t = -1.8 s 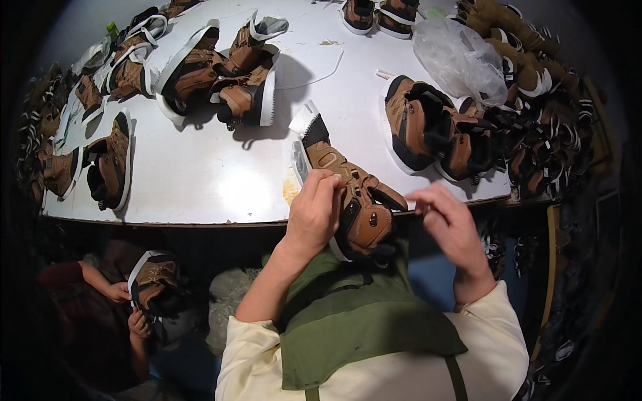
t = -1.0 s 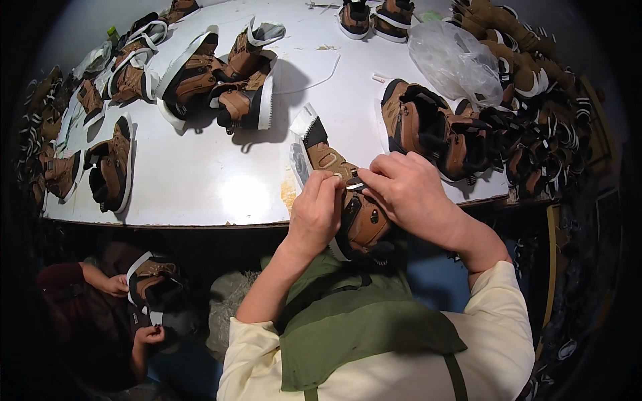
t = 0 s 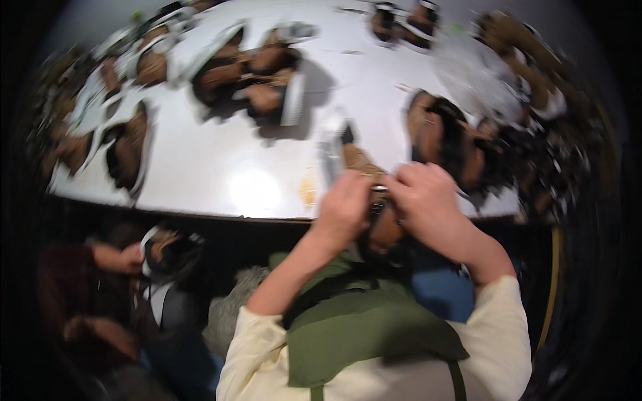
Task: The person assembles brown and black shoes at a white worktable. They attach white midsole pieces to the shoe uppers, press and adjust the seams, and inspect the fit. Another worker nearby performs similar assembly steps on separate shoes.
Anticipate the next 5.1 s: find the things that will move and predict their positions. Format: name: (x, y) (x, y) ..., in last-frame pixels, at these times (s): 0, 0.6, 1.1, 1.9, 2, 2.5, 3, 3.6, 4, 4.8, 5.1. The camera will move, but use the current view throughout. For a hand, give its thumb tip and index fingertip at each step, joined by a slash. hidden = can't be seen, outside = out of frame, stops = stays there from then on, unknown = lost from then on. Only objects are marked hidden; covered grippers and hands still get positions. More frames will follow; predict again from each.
brown and black shoe upper with white edging: (371, 190) (404, 172) (401, 164) (404, 164) (405, 162) (407, 163) (406, 164) (394, 168) (403, 175) (356, 186) (356, 182)
left hand: (363, 194)/(372, 182) (390, 186)/(384, 177) (349, 220)/(344, 217) (329, 238)/(324, 237) (328, 237)/(324, 237) (328, 239)/(322, 238) (333, 244)/(326, 242) (331, 244)/(324, 243) (347, 248)/(341, 247) (328, 195)/(320, 176) (333, 191)/(325, 173)
right hand: (400, 200)/(397, 191) (438, 157)/(435, 151) (447, 153)/(441, 151) (466, 174)/(462, 171) (467, 175)/(463, 172) (471, 179)/(467, 185) (467, 180)/(463, 184) (450, 187)/(441, 190) (443, 210)/(437, 205) (371, 224)/(389, 228) (371, 226)/(388, 227)

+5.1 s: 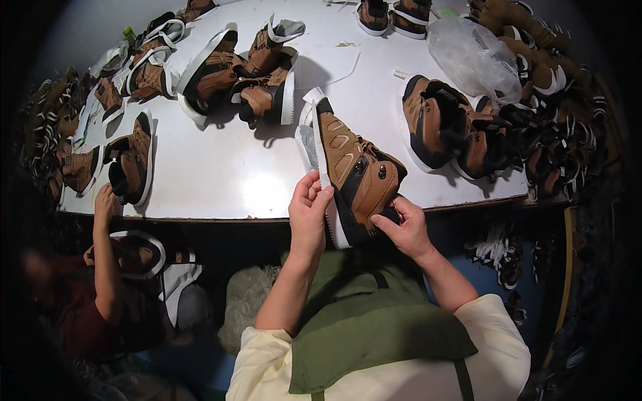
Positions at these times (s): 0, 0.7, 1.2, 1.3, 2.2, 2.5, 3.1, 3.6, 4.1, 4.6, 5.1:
brown and black shoe upper with white edging: (351, 175) (355, 164) (363, 163) (364, 160) (360, 163) (360, 162) (367, 145) (363, 141) (370, 145) (369, 146) (356, 157)
small metal thread snips: hidden (404, 168) (430, 160) (427, 161) (401, 129) (397, 125) (431, 129) (437, 130) (436, 133) (438, 136) (415, 160)
left hand: (328, 187)/(320, 169) (360, 221)/(336, 187) (339, 197)/(336, 169) (329, 187)/(339, 162) (302, 165)/(329, 157) (303, 166)/(330, 156) (363, 200)/(348, 158) (381, 216)/(346, 163) (380, 215)/(352, 167) (383, 220)/(355, 169) (362, 192)/(355, 175)
right hand: (371, 218)/(390, 217) (381, 174)/(384, 181) (405, 174)/(401, 145) (398, 186)/(402, 143) (377, 151)/(383, 124) (377, 147)/(381, 120) (408, 151)/(404, 122) (430, 143)/(411, 143) (414, 140)/(410, 143) (416, 144)/(414, 150) (394, 166)/(404, 164)

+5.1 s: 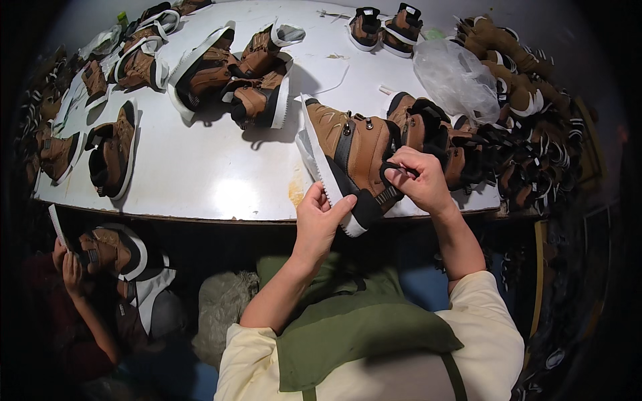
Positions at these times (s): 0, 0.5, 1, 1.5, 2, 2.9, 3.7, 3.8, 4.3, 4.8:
small metal thread snips: (403, 168) (401, 168) (399, 161) (400, 157) (398, 160) (391, 148) (396, 146) (396, 146) (393, 145) (392, 142)
left hand: (352, 196)/(345, 181) (346, 197)/(339, 182) (335, 207)/(345, 192) (337, 207)/(351, 197) (338, 209)/(348, 197) (338, 203)/(340, 198) (337, 204)/(347, 195) (343, 206)/(347, 197) (353, 206)/(344, 202) (340, 214)/(348, 202)
right hand: (384, 173)/(393, 172) (386, 172)/(393, 176) (383, 164)/(390, 169) (385, 162)/(387, 168) (384, 164)/(386, 170) (373, 157)/(380, 166) (381, 155)/(382, 165) stops

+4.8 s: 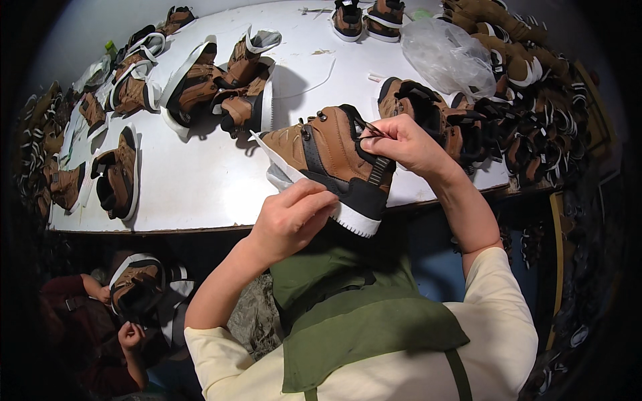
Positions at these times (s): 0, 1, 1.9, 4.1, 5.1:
brown and black shoe upper with white edging: (331, 163) (321, 171) (317, 181) stops
small metal thread snips: (373, 131) (379, 193) (356, 198) (355, 201) (354, 204)
left hand: (328, 210)/(333, 197) (346, 220)/(342, 205) (347, 221)/(342, 212) (348, 224)/(344, 212) unknown
right hand: (360, 143)/(365, 155) (372, 198)/(367, 157) (364, 204)/(361, 185) (364, 210)/(354, 193) (366, 209)/(355, 194)

